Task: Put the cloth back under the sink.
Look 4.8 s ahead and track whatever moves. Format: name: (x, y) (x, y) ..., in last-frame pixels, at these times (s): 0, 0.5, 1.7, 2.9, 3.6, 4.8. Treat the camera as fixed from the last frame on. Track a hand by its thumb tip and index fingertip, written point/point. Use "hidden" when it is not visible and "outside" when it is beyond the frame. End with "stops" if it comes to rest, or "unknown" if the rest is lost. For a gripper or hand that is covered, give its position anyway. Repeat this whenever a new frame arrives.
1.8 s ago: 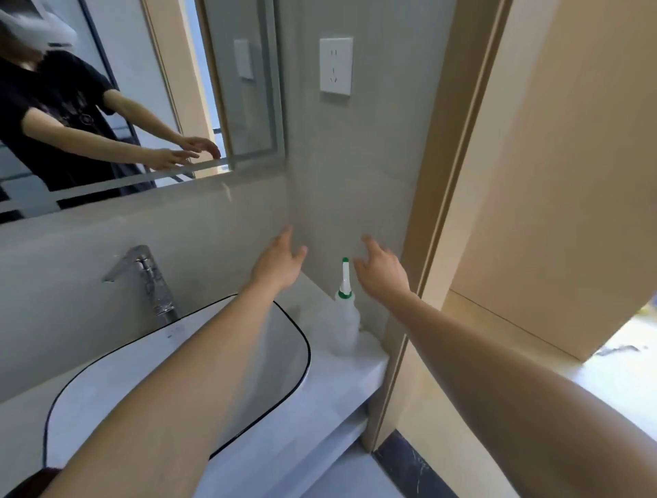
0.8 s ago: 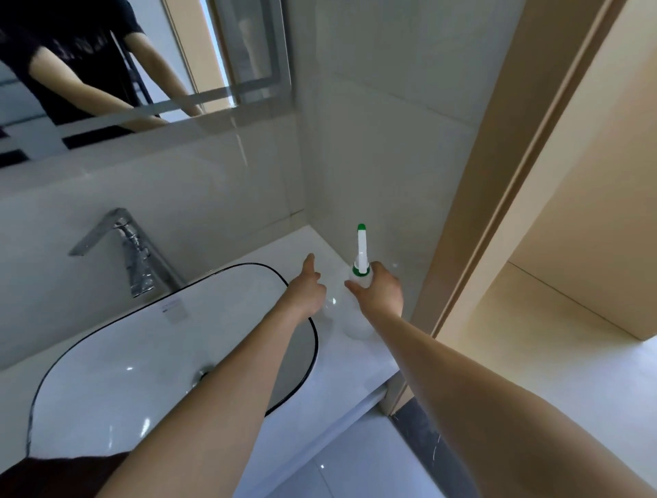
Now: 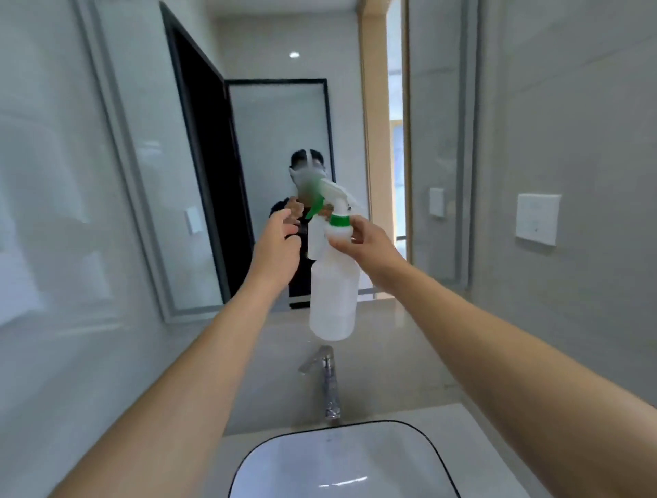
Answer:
white spray bottle with green trigger: (335, 277) (219, 263) (317, 254) (295, 206) (199, 268) outside
left hand: (294, 238)/(293, 210) (137, 104)/(164, 137) (266, 108)/(259, 126) (272, 180)/(271, 177) (237, 295)/(159, 261) outside
right hand: (329, 241)/(334, 227) (211, 200)/(192, 182) (310, 195)/(290, 175) (292, 153)/(288, 140) (186, 205)/(176, 194) outside

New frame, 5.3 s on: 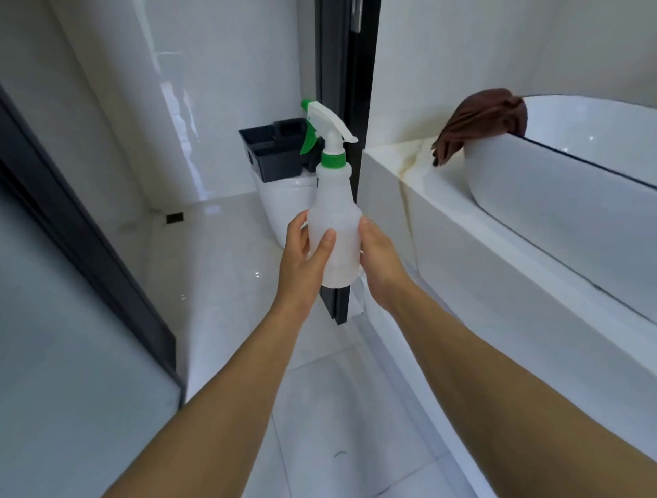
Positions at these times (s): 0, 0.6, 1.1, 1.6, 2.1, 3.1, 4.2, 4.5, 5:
white spray bottle with green trigger: (334, 216) (354, 330) (378, 356) (418, 357) (480, 371) (526, 398) (528, 405) stops
left hand: (331, 231)/(315, 211) (351, 334)/(344, 316) (361, 338)/(372, 340) (403, 327)/(411, 331) (468, 344)/(466, 340) (510, 389)/(515, 366) (493, 364)/(514, 377) (492, 364)/(509, 374) (428, 344)/(444, 351)
right hand: (362, 220)/(342, 219) (374, 325)/(359, 320) (399, 352)/(384, 349) (435, 361)/(419, 353) (514, 391)/(490, 379) (551, 423)/(538, 403) (588, 447)/(553, 415) (576, 447)/(556, 426) (497, 424)/(478, 404)

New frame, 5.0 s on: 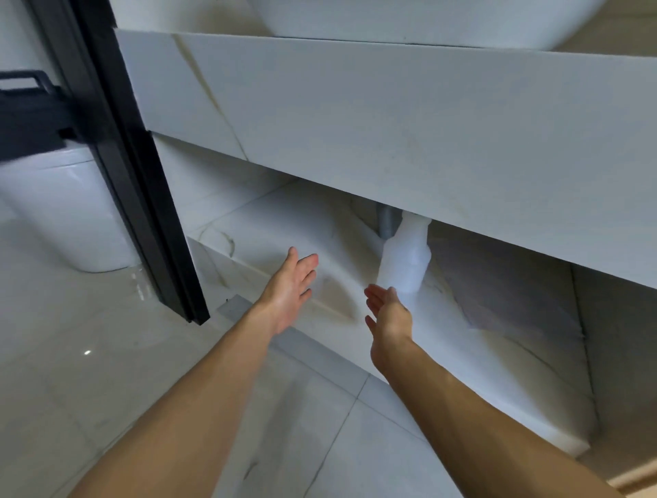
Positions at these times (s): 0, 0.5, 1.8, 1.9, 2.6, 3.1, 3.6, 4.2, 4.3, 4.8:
folded brown cloth: hidden outside outside outside outside outside outside outside outside (58, 137)
left hand: (294, 251)/(315, 259) (161, 227)/(180, 226) outside outside outside outside outside outside outside outside/(5, 99)
right hand: (389, 294)/(366, 290) (258, 215)/(247, 209) outside outside outside outside outside outside outside (117, 105)/(93, 107)

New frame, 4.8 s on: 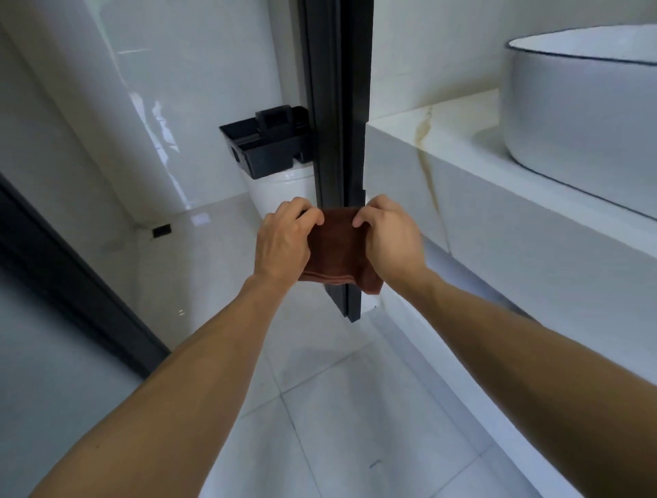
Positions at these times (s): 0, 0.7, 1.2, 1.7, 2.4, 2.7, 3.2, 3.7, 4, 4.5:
folded brown cloth: (337, 246) (404, 321) (456, 334) (472, 330) (469, 327) (470, 328) (477, 326) (485, 330) (480, 330) (472, 323)
left hand: (300, 226)/(316, 221) (375, 291)/(394, 291) (449, 295)/(460, 298) (463, 299)/(478, 298) (448, 313)/(451, 315) (464, 316)/(465, 312) (473, 308)/(476, 290) (481, 307)/(482, 286) (484, 308)/(482, 286) (468, 292)/(462, 271)
right hand: (376, 229)/(359, 226) (440, 326)/(424, 310) (506, 330)/(491, 313) (505, 336)/(501, 322) (498, 345)/(492, 345) (476, 333)/(489, 322) (472, 331)/(520, 323) (467, 345)/(512, 332) (484, 329)/(521, 323) (484, 329)/(522, 322)

